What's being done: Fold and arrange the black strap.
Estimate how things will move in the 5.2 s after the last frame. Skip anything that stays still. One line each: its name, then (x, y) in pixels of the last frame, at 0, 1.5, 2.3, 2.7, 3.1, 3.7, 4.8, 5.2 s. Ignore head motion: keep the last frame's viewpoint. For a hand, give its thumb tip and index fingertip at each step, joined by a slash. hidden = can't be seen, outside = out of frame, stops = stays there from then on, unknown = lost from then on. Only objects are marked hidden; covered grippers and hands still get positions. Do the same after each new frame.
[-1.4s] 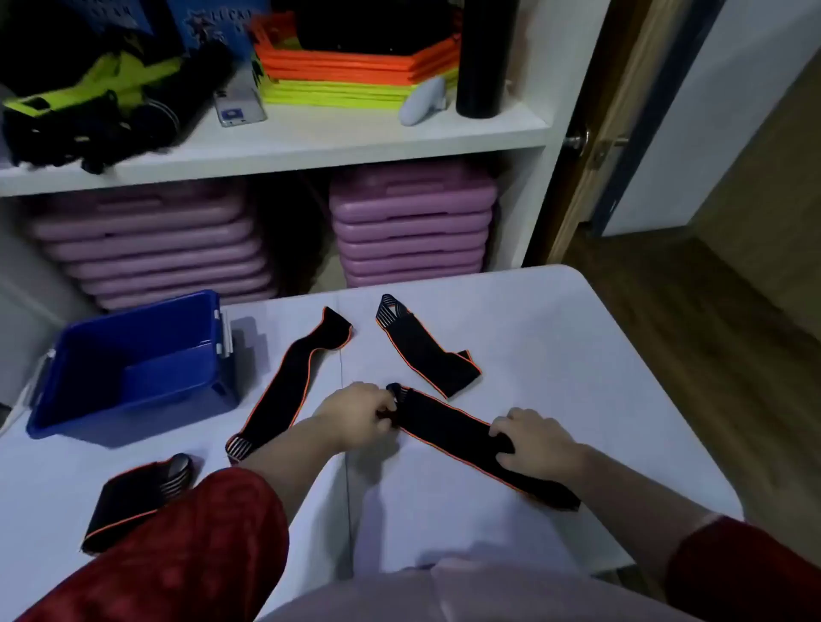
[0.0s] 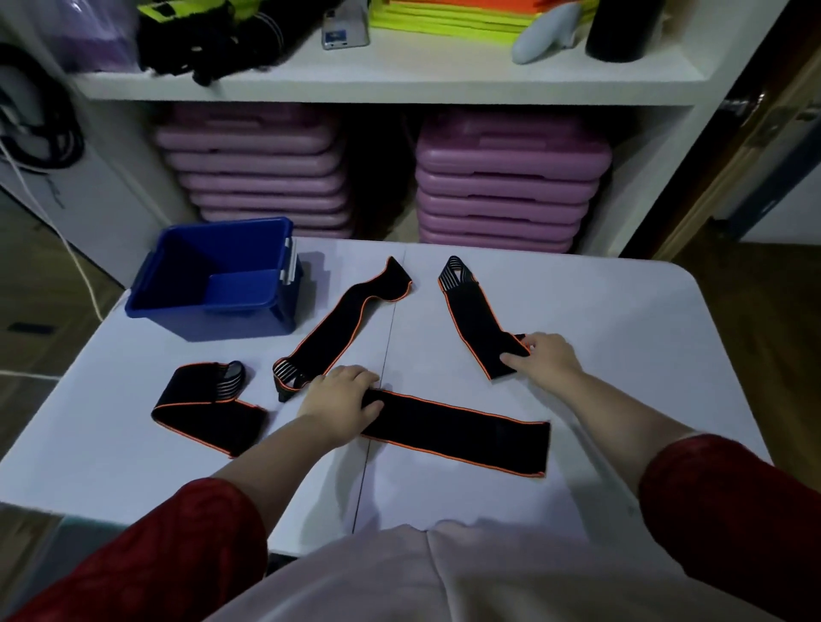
black strap with orange edges: (443, 431) (436, 446) (436, 446) (436, 446) (436, 446) (436, 446) (485, 346) (500, 334)
black strap with orange edges: (480, 323) (559, 325) (484, 337) (443, 425) (444, 429) (433, 433) (483, 347) (496, 338)
left hand: (380, 399)/(377, 376) (547, 349)/(552, 308) (395, 320)/(400, 319) (362, 421)/(374, 410) (372, 427)/(376, 407) (339, 395)/(339, 390) (463, 309)/(442, 315) (491, 308)/(473, 321)
right hand: (501, 357)/(517, 353) (577, 320)/(571, 316) (574, 358)/(563, 350) (539, 464)/(524, 447) (527, 451)/(536, 421) (542, 452)/(545, 437) (520, 421)/(539, 406) (504, 404)/(505, 405)

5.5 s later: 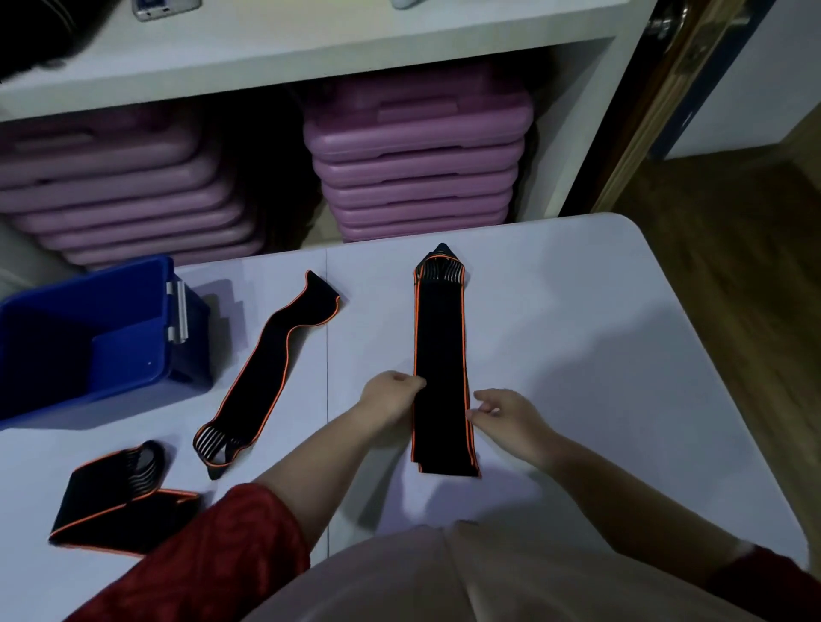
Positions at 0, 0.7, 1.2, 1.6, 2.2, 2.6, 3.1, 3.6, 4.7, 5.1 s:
black strap with orange edges: (443, 365) (439, 413) (434, 411) (437, 388) (446, 395) (439, 401) (453, 409) (458, 426) (391, 423) (248, 445)
black strap with orange edges: (441, 360) (440, 373) (438, 374) (441, 366) (449, 377) (442, 384) (455, 394) (459, 413) (398, 408) (269, 430)
left hand: (424, 382)/(425, 397) (436, 474)/(428, 439) (429, 463)/(427, 441) (430, 463)/(438, 435) (439, 465)/(435, 413) (437, 443)/(430, 442) (446, 452)/(435, 427) (440, 464)/(451, 405) (365, 430)/(378, 414) (210, 450)/(221, 430)
right hand: (471, 412)/(472, 400) (459, 476)/(461, 435) (461, 461)/(459, 443) (458, 435)/(466, 426) (463, 427)/(469, 424) (468, 454)/(471, 430) (468, 431)/(471, 409) (465, 419)/(477, 414) (390, 413)/(388, 393) (243, 427)/(269, 409)

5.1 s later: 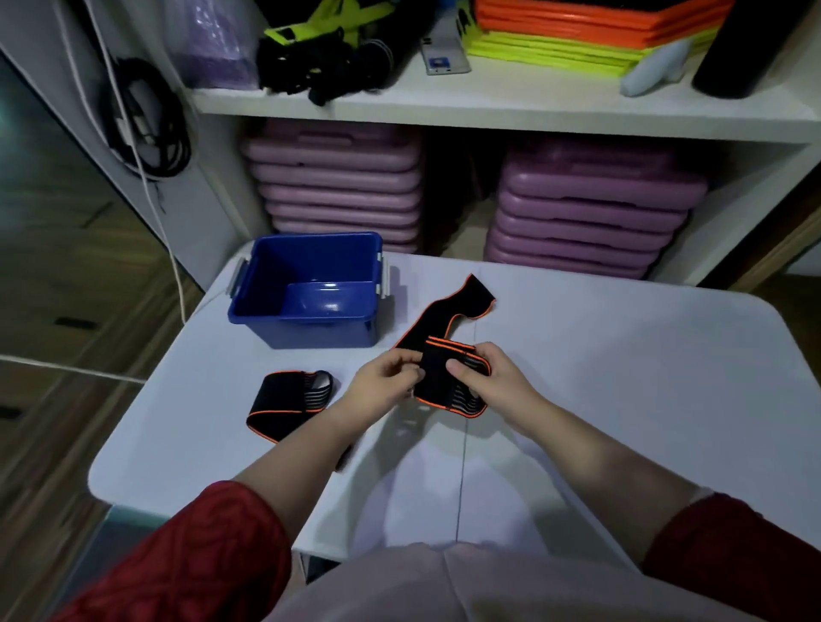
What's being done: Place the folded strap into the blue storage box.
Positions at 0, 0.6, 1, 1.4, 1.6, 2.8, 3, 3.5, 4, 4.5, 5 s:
black strap with orange edges: (452, 378) (348, 370) (323, 373) (309, 370) stops
black strap with orange edges: (452, 378) (348, 370) (323, 373) (309, 370) stops
black strap with orange edges: (285, 405) (308, 424) (271, 431) (297, 447) (344, 465) (552, 437) (545, 421) (550, 422) (538, 435) stops
black strap with orange edges: (436, 321) (436, 321) (436, 321) (436, 321) (436, 321) (436, 321) (436, 321) (436, 321) (434, 330) (423, 338) (477, 326)
left hand: (422, 373)/(428, 363) (257, 442)/(268, 406) (213, 455)/(222, 424) (237, 480)/(245, 449) (284, 499)/(293, 465) (495, 404)/(481, 374) (483, 397)/(471, 362) (500, 405)/(502, 381) (427, 380)/(415, 360) (401, 395)/(379, 358) (428, 369)/(414, 325)
right hand: (449, 364)/(460, 360) (331, 353)/(351, 354) (325, 356)/(338, 356) (315, 364)/(335, 353) (344, 392)/(350, 383) (659, 480)/(646, 445) (666, 469)/(653, 436) (660, 446)/(655, 415) (530, 348)/(527, 339) (477, 298)/(487, 280) (563, 305)/(564, 290)

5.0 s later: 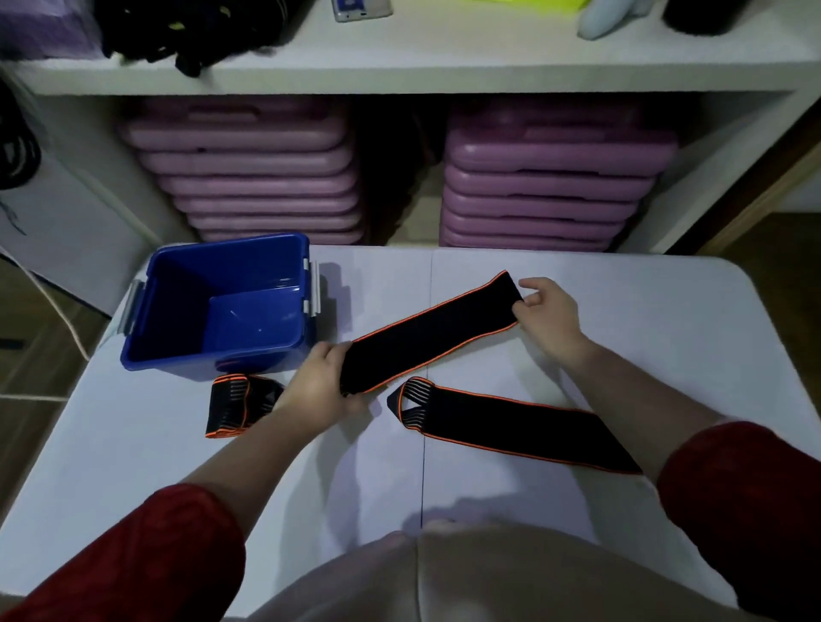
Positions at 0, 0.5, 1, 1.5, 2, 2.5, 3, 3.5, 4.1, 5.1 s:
black strap with orange edges: (513, 426) (513, 426) (513, 426) (501, 387) (492, 379) (526, 377) (530, 379) (532, 378) (527, 372) (541, 407)
black strap with orange edges: (427, 336) (524, 423) (529, 427) (518, 377) (505, 378) (536, 374) (535, 379) (533, 375) (527, 370) (541, 404)
left hand: (372, 399)/(354, 344) (446, 449)/(455, 386) (444, 453)/(449, 384) (437, 360)/(431, 328) (473, 327)/(460, 335) (517, 386)/(518, 383) (513, 468)/(518, 443) (506, 382)/(501, 390) (511, 335)/(506, 340) (525, 498)/(524, 467)
right hand: (521, 303)/(521, 283) (644, 455)/(646, 434) (637, 448)/(647, 425) (608, 415)/(620, 393) (569, 433)/(573, 411) (549, 455)/(545, 438) (551, 461)/(533, 426) (564, 396)/(570, 367) (538, 344)/(551, 321) (554, 515)/(543, 485)

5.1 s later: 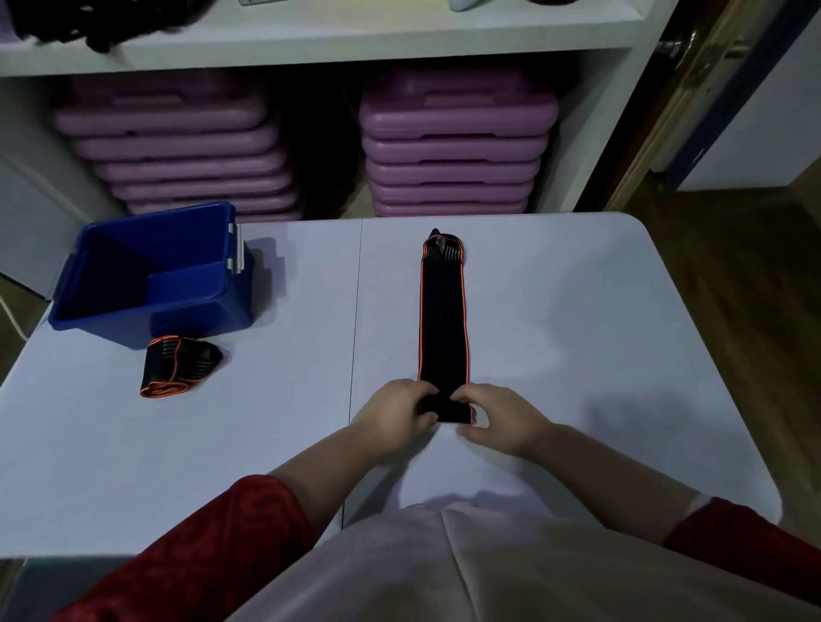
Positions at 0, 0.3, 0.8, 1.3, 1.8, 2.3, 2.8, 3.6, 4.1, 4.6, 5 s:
black strap with orange edges: (444, 333) (444, 327) (444, 323) (440, 319) (439, 317) (435, 318) (436, 319) (435, 332) (430, 330) (412, 339) (336, 349)
black strap with orange edges: (444, 331) (444, 324) (444, 320) (440, 317) (439, 314) (435, 316) (436, 317) (434, 332) (430, 330) (412, 339) (336, 349)
left hand: (434, 415)/(436, 393) (430, 401)/(435, 384) (432, 394)/(433, 361) (434, 385)/(431, 345) (428, 383)/(423, 343) (432, 357)/(428, 356) (434, 366)/(427, 340) (429, 355)/(418, 342) (411, 340)/(419, 340) (386, 346)/(398, 338) (307, 355)/(315, 337)
right hand: (460, 427)/(454, 406) (464, 403)/(456, 392) (465, 383)/(461, 369) (462, 365)/(457, 357) (455, 364)/(451, 345) (455, 362)/(453, 346) (448, 354)/(449, 332) (442, 354)/(447, 331) (439, 330)/(439, 320) (415, 342)/(407, 324) (333, 350)/(332, 332)

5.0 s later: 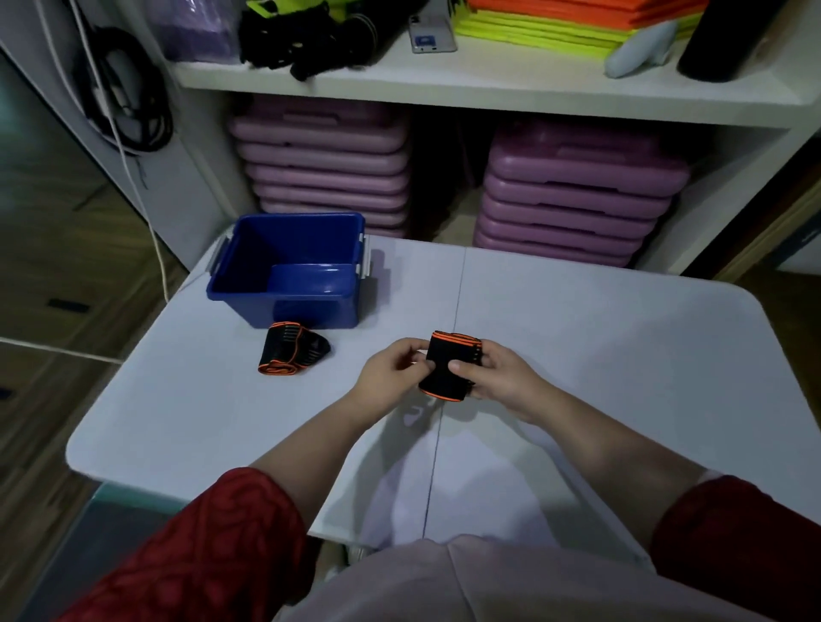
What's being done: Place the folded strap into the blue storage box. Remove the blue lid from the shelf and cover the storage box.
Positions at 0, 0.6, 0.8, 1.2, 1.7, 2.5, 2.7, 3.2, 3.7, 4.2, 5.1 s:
black strap with orange edges: (291, 348) (291, 348) (291, 348) (291, 348) (291, 348) (281, 349) (273, 357) (270, 270) (283, 291) (278, 294) (267, 291)
black strap with orange edges: (291, 348) (291, 348) (291, 348) (291, 348) (291, 348) (281, 349) (273, 357) (270, 270) (283, 291) (278, 294) (267, 291)
black strap with orange edges: (452, 365) (319, 260) (302, 253) (285, 273) (279, 267) stops
black strap with orange edges: (452, 365) (319, 260) (302, 253) (285, 273) (279, 267) stops
left hand: (429, 365)/(436, 350) (259, 267)/(263, 257) (231, 253)/(237, 245) (228, 264)/(233, 244) (227, 260)/(231, 241) (214, 286)/(221, 265) (214, 288)/(221, 267) (216, 265)/(221, 246) (224, 269)/(233, 249) (228, 267)/(229, 244) (225, 267)/(222, 239)
right hand: (452, 365)/(449, 349) (301, 249)/(312, 246) (280, 238)/(293, 242) (267, 257)/(281, 263) (273, 261)/(293, 256) (255, 345)/(288, 343) (250, 358)/(279, 349) (245, 264)/(271, 259) (261, 289)/(284, 287) (276, 288)/(283, 286) (268, 282)/(287, 285)

